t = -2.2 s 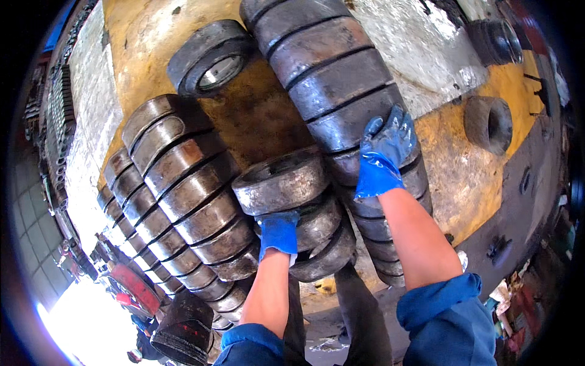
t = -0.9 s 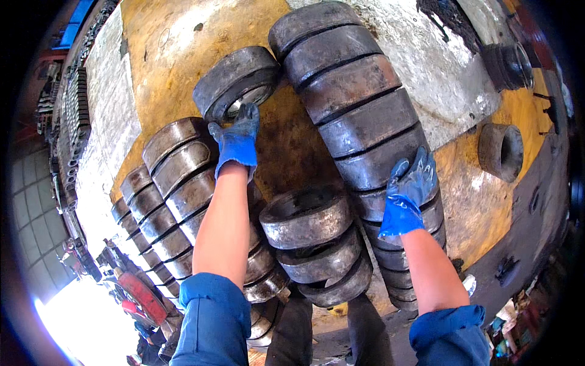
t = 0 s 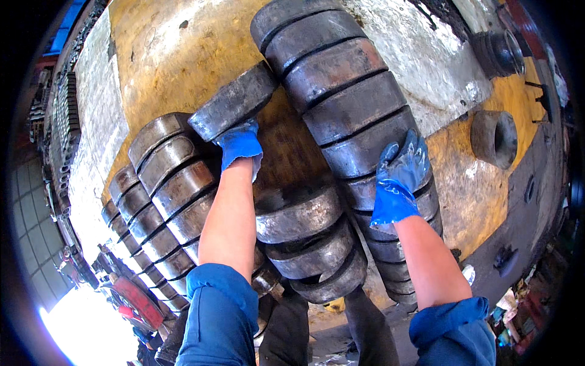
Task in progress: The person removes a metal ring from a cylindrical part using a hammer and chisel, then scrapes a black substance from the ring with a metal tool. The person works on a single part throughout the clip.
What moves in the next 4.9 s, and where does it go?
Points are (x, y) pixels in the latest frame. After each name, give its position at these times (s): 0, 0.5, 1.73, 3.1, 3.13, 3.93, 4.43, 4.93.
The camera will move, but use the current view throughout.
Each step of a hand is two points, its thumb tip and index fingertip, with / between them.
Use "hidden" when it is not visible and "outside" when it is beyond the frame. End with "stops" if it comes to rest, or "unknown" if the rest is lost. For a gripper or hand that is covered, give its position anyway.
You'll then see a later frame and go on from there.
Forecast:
dark gray thick steel ring: (233, 101) (255, 146) (273, 172) (288, 177) (290, 176) (300, 174) (274, 179) (274, 179)
left hand: (251, 104)/(237, 94) (260, 151)/(261, 140) (223, 201)/(236, 188) (269, 149)/(266, 157) (279, 144)/(273, 152) (303, 152)/(286, 163) (248, 210)/(247, 200) (263, 316)/(266, 304)
right hand: (395, 145)/(413, 131) (392, 146)/(411, 132) (396, 146)/(414, 133) (394, 144)/(412, 131) (395, 144)/(412, 131) (394, 144)/(414, 131) (393, 140)/(412, 127) (415, 237)/(428, 219)

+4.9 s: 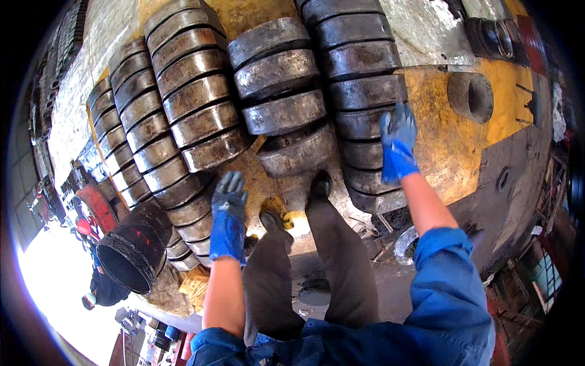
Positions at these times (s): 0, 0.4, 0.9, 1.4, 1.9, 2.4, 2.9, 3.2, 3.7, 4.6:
grimy thick steel ring: (297, 153) (297, 153) (297, 153) (301, 150) (305, 162) (310, 212) (313, 224) (312, 220) (310, 219) (309, 214)
left hand: (223, 182)/(229, 170) (253, 188)/(258, 180) (268, 186)/(283, 180) (266, 165)/(280, 143) (280, 164)/(290, 147) (292, 217)/(300, 207) (296, 229)/(305, 220) (294, 225)/(303, 216) (288, 230)/(298, 220) (291, 256)/(303, 248)
right hand: (388, 115)/(401, 102) (384, 150)/(397, 137) (384, 150)/(396, 137) (383, 149)/(396, 137) (384, 145)/(396, 133) (384, 144)/(397, 132) (371, 162)/(376, 154) (336, 214)/(335, 205) (392, 257)/(393, 253) (370, 257)/(370, 258)

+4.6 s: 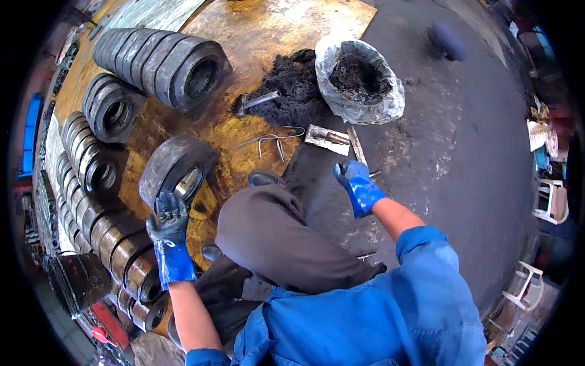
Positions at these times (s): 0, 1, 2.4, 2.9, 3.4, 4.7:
flat metal scraper with cross bolt: (356, 148) (360, 142) (358, 143) (364, 145) (363, 145) (343, 98)
left hand: (149, 215)/(158, 198) (93, 265)/(94, 249) (92, 271)/(91, 252) (96, 270)/(99, 253) (103, 261)/(103, 242) (94, 242)/(97, 219)
right hand: (336, 167)/(344, 172) (361, 175)/(365, 171) (335, 166)/(342, 165) (367, 177)/(368, 171) (367, 177)/(369, 172) (355, 126)/(351, 118)

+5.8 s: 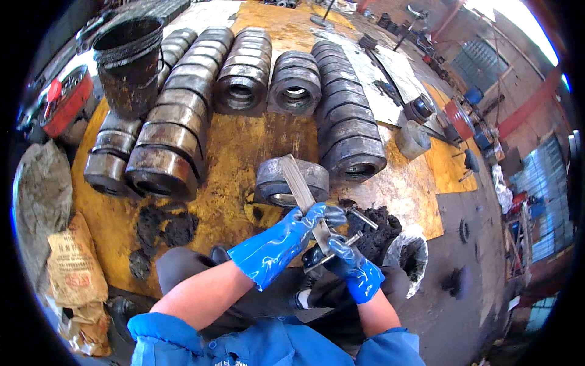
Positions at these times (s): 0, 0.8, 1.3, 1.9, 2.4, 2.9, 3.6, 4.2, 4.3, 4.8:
flat metal scraper with cross bolt: (306, 201) (331, 204) (334, 189) (324, 191) (308, 188) (302, 204) (279, 214) (275, 217) (270, 217) (248, 215)
left hand: (324, 209)/(337, 212) (241, 125)/(263, 127) (237, 116)/(259, 117) (232, 111)/(254, 110) (217, 111)/(239, 109) (232, 114)/(252, 112) (218, 110)/(237, 107) (209, 108)/(230, 107) (208, 107)/(229, 106) (198, 108)/(219, 106)
right hand: (333, 241)/(315, 234) (346, 232)/(343, 215) (370, 202)/(361, 200) (343, 189)/(344, 184) (321, 197)/(317, 187) (327, 219)/(323, 211) (292, 228)/(285, 212) (288, 228)/(283, 217) (282, 226)/(277, 215) (256, 221)/(259, 221)

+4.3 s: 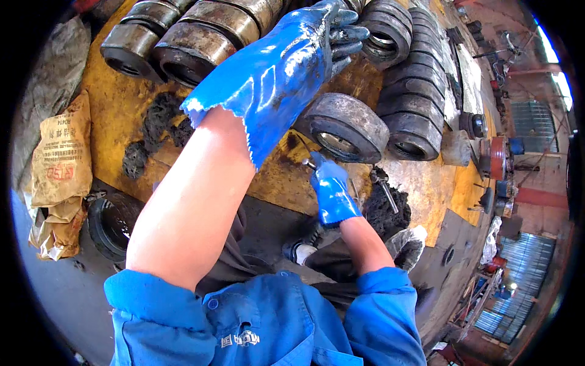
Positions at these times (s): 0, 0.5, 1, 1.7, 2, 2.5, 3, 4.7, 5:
flat metal scraper with cross bolt: (308, 154) (284, 142) (301, 185) (345, 190) (378, 187) (367, 183) (352, 183) (378, 189) (389, 193)
left hand: (327, 2)/(349, 16) outside/(333, 9) (310, 2)/(334, 14) (329, 10)/(348, 22) (346, 17)/(363, 30) (337, 13)/(356, 27) (339, 11)/(357, 25) (345, 14)/(362, 30) (347, 16)/(366, 32)
right hand: (317, 170)/(316, 156) (291, 152)/(292, 152) (312, 198)/(311, 192) (351, 211)/(348, 190) (384, 214)/(386, 199) (371, 201)/(371, 186) (355, 191)/(354, 177) (390, 210)/(388, 200) (398, 210)/(395, 195)

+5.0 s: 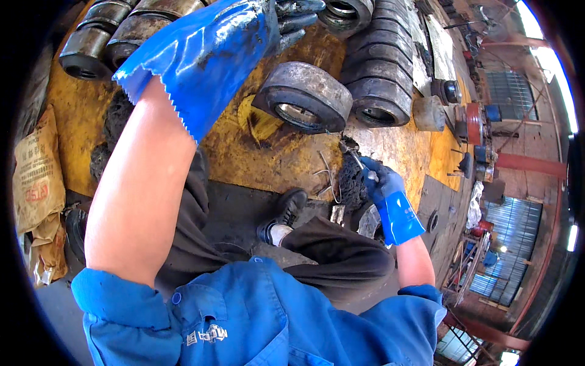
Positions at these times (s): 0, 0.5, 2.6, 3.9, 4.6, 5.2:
flat metal scraper with cross bolt: (356, 159) (344, 149) (370, 249) (333, 135) (354, 147) (344, 153)
left hand: outside outside (260, 16)/(281, 13) outside/(329, 10) outside outside/(305, 2)
right hand: (369, 176)/(364, 160) (357, 164)/(352, 147) (360, 255)/(359, 248) (358, 143)/(351, 140) (377, 154)/(369, 152) (356, 170)/(350, 168)

